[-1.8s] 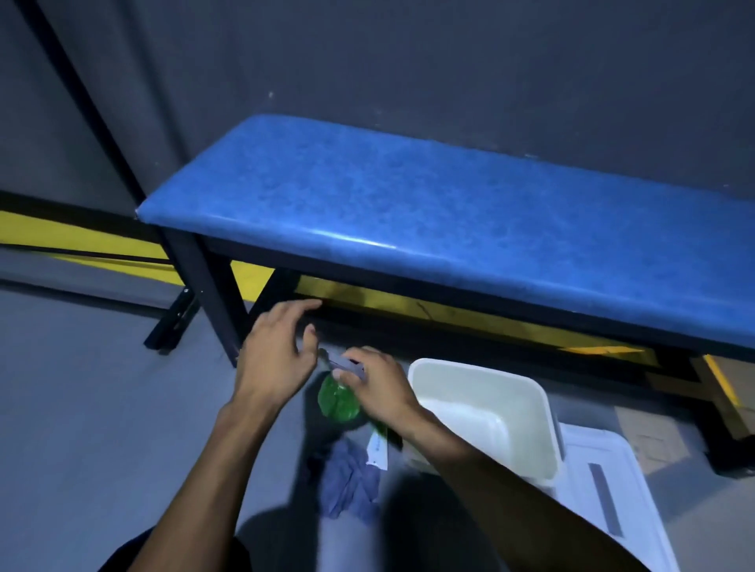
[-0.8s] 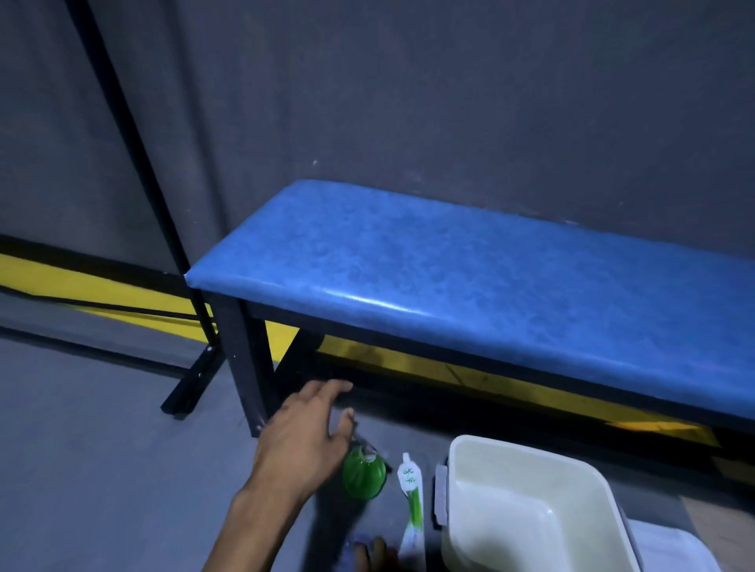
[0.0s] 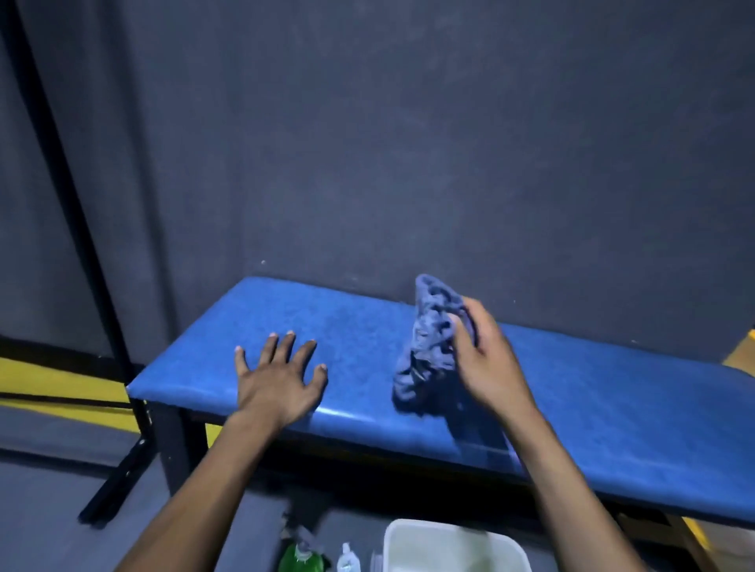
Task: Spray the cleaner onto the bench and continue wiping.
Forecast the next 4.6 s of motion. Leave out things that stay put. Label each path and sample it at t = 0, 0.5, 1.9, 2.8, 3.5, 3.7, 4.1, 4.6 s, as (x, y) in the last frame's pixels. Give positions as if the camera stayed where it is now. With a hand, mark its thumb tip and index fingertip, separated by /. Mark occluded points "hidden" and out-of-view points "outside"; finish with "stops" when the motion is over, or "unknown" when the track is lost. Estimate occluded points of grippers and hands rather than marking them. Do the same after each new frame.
blue-purple cleaning cloth: (431, 340) (339, 325) (526, 385) (290, 343) (296, 329) (379, 361) (665, 403) (548, 416)
left hand: (323, 364)/(312, 339) (304, 353)/(293, 320) (314, 361)/(311, 334) (302, 340)/(274, 304) (310, 341)/(289, 307) (320, 352)/(302, 333) (340, 359)/(330, 333) (432, 387)/(418, 352)
right hand: (440, 324)/(431, 313) (323, 326)/(337, 314) (519, 396)/(516, 384) (281, 354)/(274, 343) (286, 343)/(278, 324) (378, 373)/(374, 354) (655, 401)/(662, 395) (557, 431)/(548, 416)

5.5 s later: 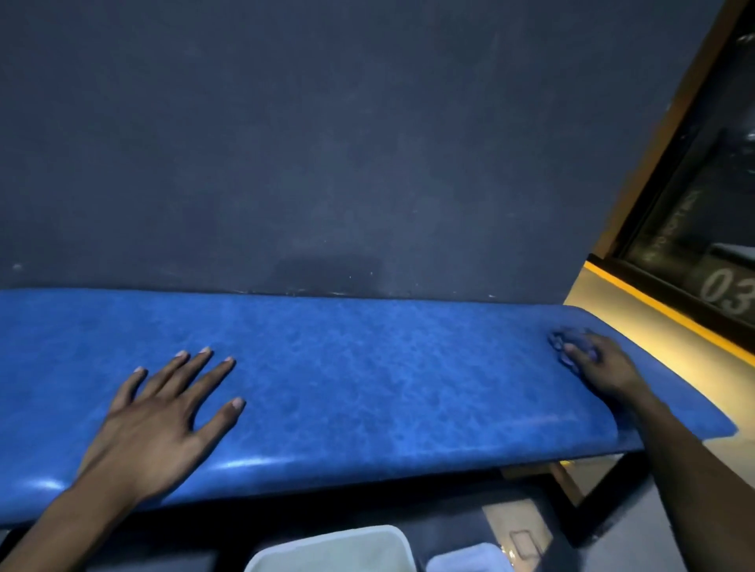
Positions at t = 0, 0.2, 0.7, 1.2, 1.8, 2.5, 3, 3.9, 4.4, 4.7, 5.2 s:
blue-purple cleaning cloth: (572, 349) (486, 320) (501, 346) (420, 396) (226, 342) (244, 388) (293, 376) (353, 415) (275, 338) (283, 415) (281, 379)
left hand: (234, 402)/(230, 357) (234, 400)/(231, 355) (235, 400)/(231, 356) (229, 402)/(224, 358) (184, 395)/(168, 362) (173, 390)/(163, 357) (180, 389)/(171, 358) stops
right hand: (561, 335)/(564, 337) (469, 320)/(466, 314) (494, 342)/(492, 336) (429, 417)/(420, 401) (223, 356)/(235, 350) (268, 407)/(262, 388) (296, 385)/(292, 369) (373, 429)/(360, 409) (271, 345)/(274, 337) (286, 416)/(277, 400) (291, 390)/(283, 373)

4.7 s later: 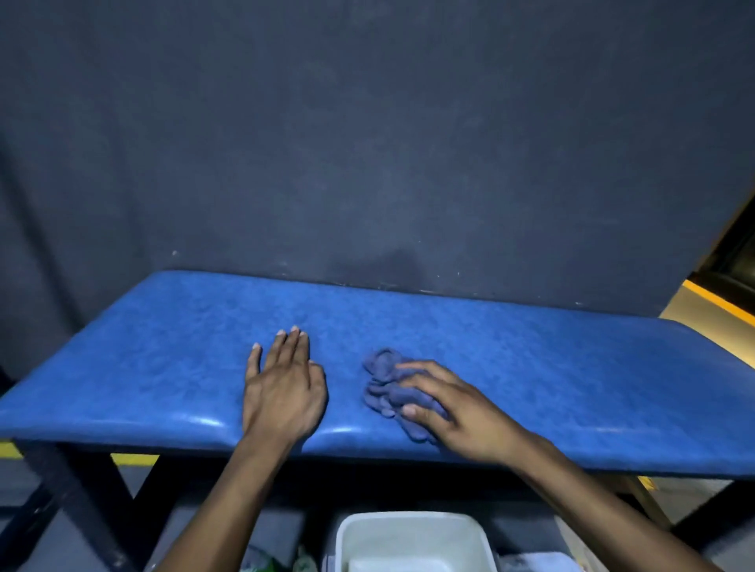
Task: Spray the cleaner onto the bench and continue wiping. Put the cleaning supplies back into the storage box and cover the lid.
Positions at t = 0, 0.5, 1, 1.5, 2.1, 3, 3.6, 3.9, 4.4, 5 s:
blue-purple cleaning cloth: (398, 392) (393, 360) (588, 360) (444, 320) (218, 329) (416, 306) (572, 388) (460, 401) outside outside
left hand: (310, 362)/(300, 333) (312, 360)/(302, 331) (316, 363)/(304, 337) (344, 373)/(348, 349) (327, 377)/(324, 372) (338, 378)/(339, 353) (340, 376)/(334, 345) (337, 374)/(331, 351) (241, 558)/(258, 522) outside/(210, 564)
right hand: (401, 393)/(391, 378) (402, 372)/(392, 357) (598, 374)/(593, 360) (457, 328)/(454, 320) (222, 344)/(213, 331) (430, 321)/(433, 317) (580, 412)/(570, 394) (485, 444)/(472, 424) outside outside

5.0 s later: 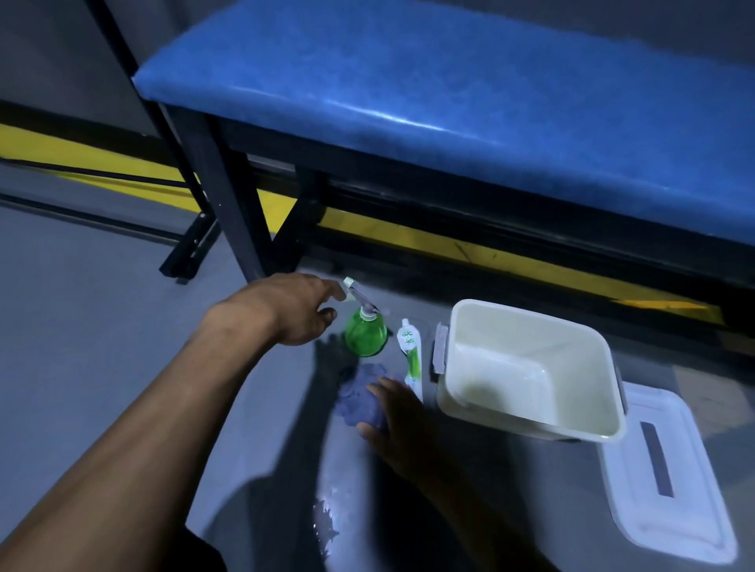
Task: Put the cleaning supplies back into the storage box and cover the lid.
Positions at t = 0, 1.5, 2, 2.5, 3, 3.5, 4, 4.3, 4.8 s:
green spray bottle: (366, 329) (366, 329) (366, 329) (368, 333) (478, 295) (549, 389) (547, 378) stops
blue-purple cleaning cloth: (363, 396) (485, 368) stops
white and green tube: (412, 360) hidden (527, 383) (531, 406) stops
white box lid with grey handle: (659, 463) (659, 463) (659, 463) (659, 463) (659, 463) (659, 463) (650, 460) (658, 471) (711, 461)
left hand: (338, 308)/(348, 288) (372, 296)/(375, 274) (375, 301)/(379, 274) (373, 323)/(389, 302) (492, 252)/(466, 262) (525, 350)/(514, 367) (508, 328)/(517, 320) (474, 313)/(486, 309) (454, 306)/(458, 297)

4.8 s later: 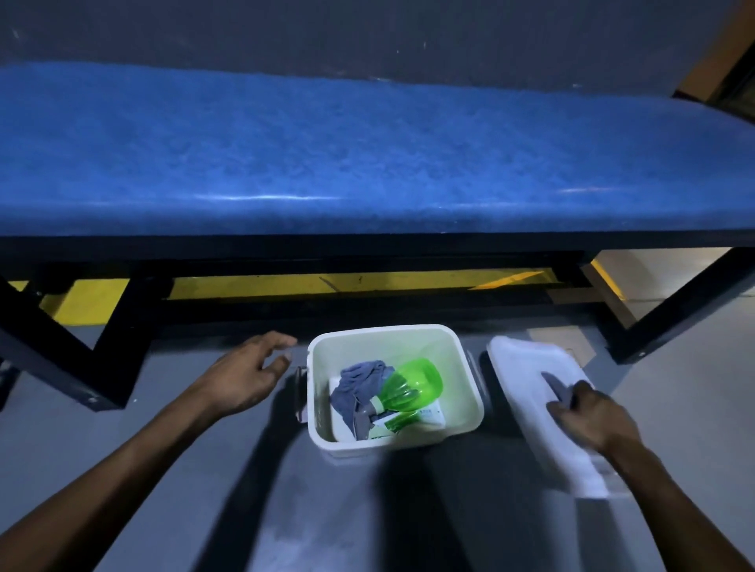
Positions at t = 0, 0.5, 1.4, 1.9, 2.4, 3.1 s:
white box lid with grey handle: (557, 410) (390, 370) (391, 380) (391, 380) (390, 384) (390, 386)
left hand: (288, 353)/(295, 340) (278, 356)/(280, 368) (317, 389)/(317, 378) (316, 384)/(318, 367) (328, 384)/(318, 364) (313, 378)/(319, 360)
right hand: (552, 400)/(572, 401) (412, 375)/(406, 358) (478, 365)/(473, 379) (476, 375)/(470, 380) (474, 377)/(467, 386) (456, 371)/(471, 398)

